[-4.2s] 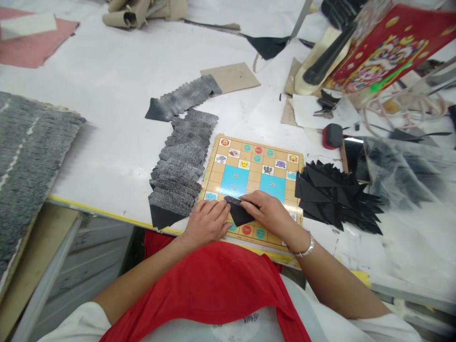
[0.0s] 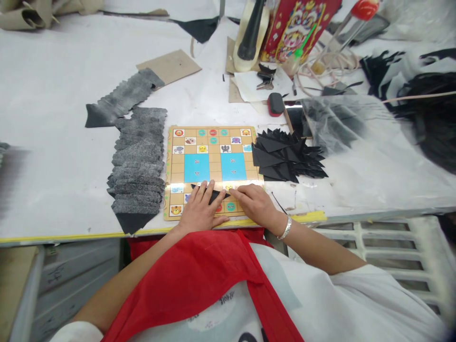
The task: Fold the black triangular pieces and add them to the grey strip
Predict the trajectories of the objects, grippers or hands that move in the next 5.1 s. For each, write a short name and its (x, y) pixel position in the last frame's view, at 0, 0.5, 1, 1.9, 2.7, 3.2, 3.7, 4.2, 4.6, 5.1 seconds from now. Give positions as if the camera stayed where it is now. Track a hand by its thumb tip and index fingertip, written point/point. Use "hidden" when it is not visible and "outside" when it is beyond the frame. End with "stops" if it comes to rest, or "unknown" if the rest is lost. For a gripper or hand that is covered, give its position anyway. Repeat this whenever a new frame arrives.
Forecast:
black triangular fabric piece: hidden hidden hidden hidden (122, 222) (117, 221) (187, 152) (196, 208) stops
right hand: (238, 198)/(230, 192) (235, 203)/(228, 196) (232, 206)/(224, 195) (234, 210)/(228, 199) (178, 204)/(175, 199) (124, 221)/(135, 223) (195, 166)/(195, 170) (201, 203)/(201, 198) (196, 199)/(201, 196) (200, 201)/(193, 196)

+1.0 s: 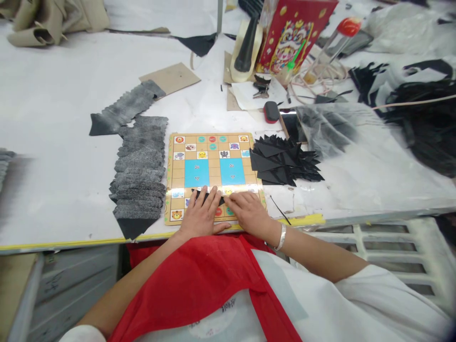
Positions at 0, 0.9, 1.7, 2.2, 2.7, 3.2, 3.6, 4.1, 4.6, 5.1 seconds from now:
black triangular fabric piece: hidden hidden (123, 228) (119, 227) (188, 159) (196, 213) stops
left hand: (227, 222)/(220, 193) (216, 221)/(205, 193) (123, 246)/(121, 237) (117, 249)/(116, 239) (134, 233)/(128, 225) (191, 219)/(194, 214) (193, 218)/(194, 212) (192, 218)/(192, 210) (175, 211)/(178, 207) (190, 212)/(186, 199)
right hand: (231, 210)/(224, 199) (234, 214)/(227, 203) (179, 209)/(176, 204) (126, 227)/(136, 229) (196, 171)/(196, 175) (201, 207)/(201, 202) (197, 203)/(201, 201) (201, 206)/(193, 201) stops

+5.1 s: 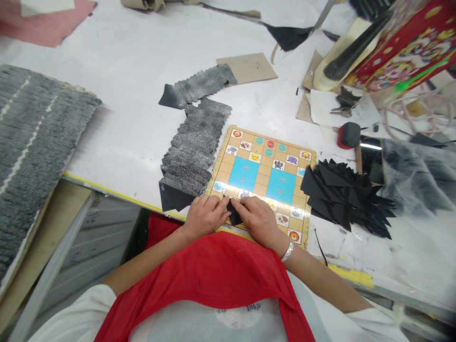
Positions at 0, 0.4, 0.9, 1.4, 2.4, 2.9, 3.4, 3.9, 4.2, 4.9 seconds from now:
black triangular fabric piece: (234, 213) (233, 213) (236, 213) (241, 214) (246, 216) (243, 214) (242, 213) (242, 214) (241, 218) (250, 222)
left hand: (229, 212)/(228, 197) (229, 212)/(227, 197) (233, 217)/(235, 198) (238, 219)/(238, 201) (250, 238)/(247, 206) (248, 242)/(254, 213) (248, 244)/(255, 215) (248, 245)/(256, 216) (237, 235)/(238, 202) (241, 240)/(253, 218)
right hand: (238, 210)/(231, 201) (237, 210)/(232, 200) (240, 211)/(235, 202) (253, 222)/(246, 213) (257, 228)/(252, 217) (265, 232)/(258, 223) (264, 231)/(257, 221) (265, 235)/(258, 220) (266, 238)/(259, 223) (264, 237)/(261, 224)

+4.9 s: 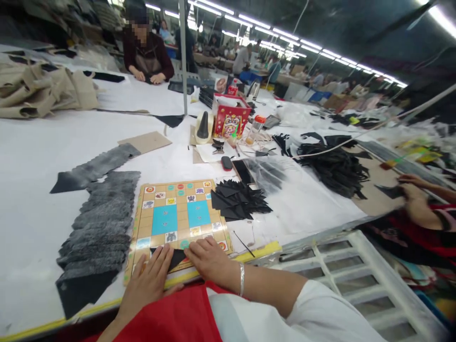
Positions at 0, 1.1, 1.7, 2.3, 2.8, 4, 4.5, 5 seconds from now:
black triangular fabric piece: (175, 256) (209, 202) hidden hidden hidden hidden hidden hidden
black triangular fabric piece: hidden hidden (52, 298) (65, 287) (163, 202) (168, 238) stops
left hand: (177, 280)/(174, 251) (175, 258)/(181, 247) (39, 335)/(48, 318) (61, 309)/(69, 296) (71, 296)/(71, 289) (164, 248)/(162, 237) (166, 248)/(164, 237) (151, 239)/(155, 231)
right hand: (191, 262)/(186, 253) (222, 200)/(220, 203) (71, 309)/(78, 302) (83, 283)/(82, 286) (167, 209)/(165, 207) (169, 232)/(171, 231) (169, 233)/(169, 233) (172, 238)/(166, 233)

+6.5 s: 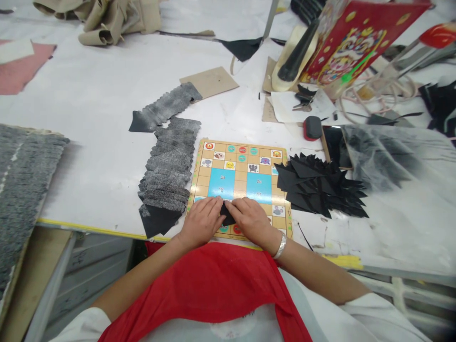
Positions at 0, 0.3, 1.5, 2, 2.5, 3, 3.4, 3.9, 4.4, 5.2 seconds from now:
black triangular fabric piece: (227, 214) (231, 215) (236, 215) (236, 217) (236, 219) (233, 217) (232, 224) (236, 215) (272, 181) hidden
black triangular fabric piece: hidden hidden hidden hidden hidden hidden hidden hidden (153, 219) (142, 209)
left hand: (223, 217)/(224, 201) (227, 220)/(228, 201) (242, 239)/(239, 210) (246, 244)/(245, 214) (247, 244)/(247, 216) (247, 248)/(249, 217) (231, 238)/(226, 208) (230, 245)/(224, 215) (147, 239)/(151, 227) (160, 226)/(158, 216)
right hand: (232, 213)/(226, 204) (243, 221)/(237, 212) (251, 228)/(247, 220) (253, 231)/(248, 223) (257, 231)/(250, 222) (257, 236)/(250, 220) (258, 234)/(251, 224) (255, 219)/(254, 215) (271, 187)/(271, 172) (156, 204)/(159, 209)

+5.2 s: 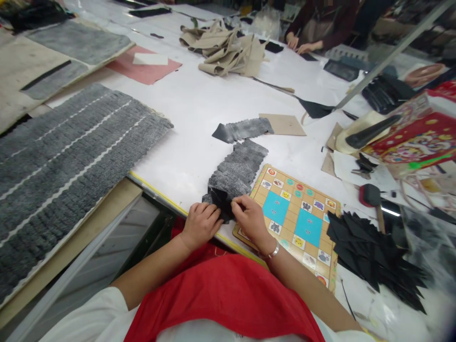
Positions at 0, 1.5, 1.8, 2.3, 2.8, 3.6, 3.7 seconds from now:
black triangular fabric piece: (222, 200) (276, 232) (276, 233) (275, 233) (278, 235) (284, 239) (284, 240)
left hand: (222, 220)/(221, 211) (272, 241)/(274, 224) (274, 241)/(272, 224) (275, 239)/(274, 219) (275, 236)/(282, 222) (281, 252)/(282, 229) (281, 255)/(284, 229)
right hand: (235, 201)/(233, 206) (281, 226)/(277, 226) (280, 233)/(275, 224) (279, 234)/(274, 224) (279, 232)/(275, 226) (298, 254)/(291, 242) (300, 255)/(292, 243)

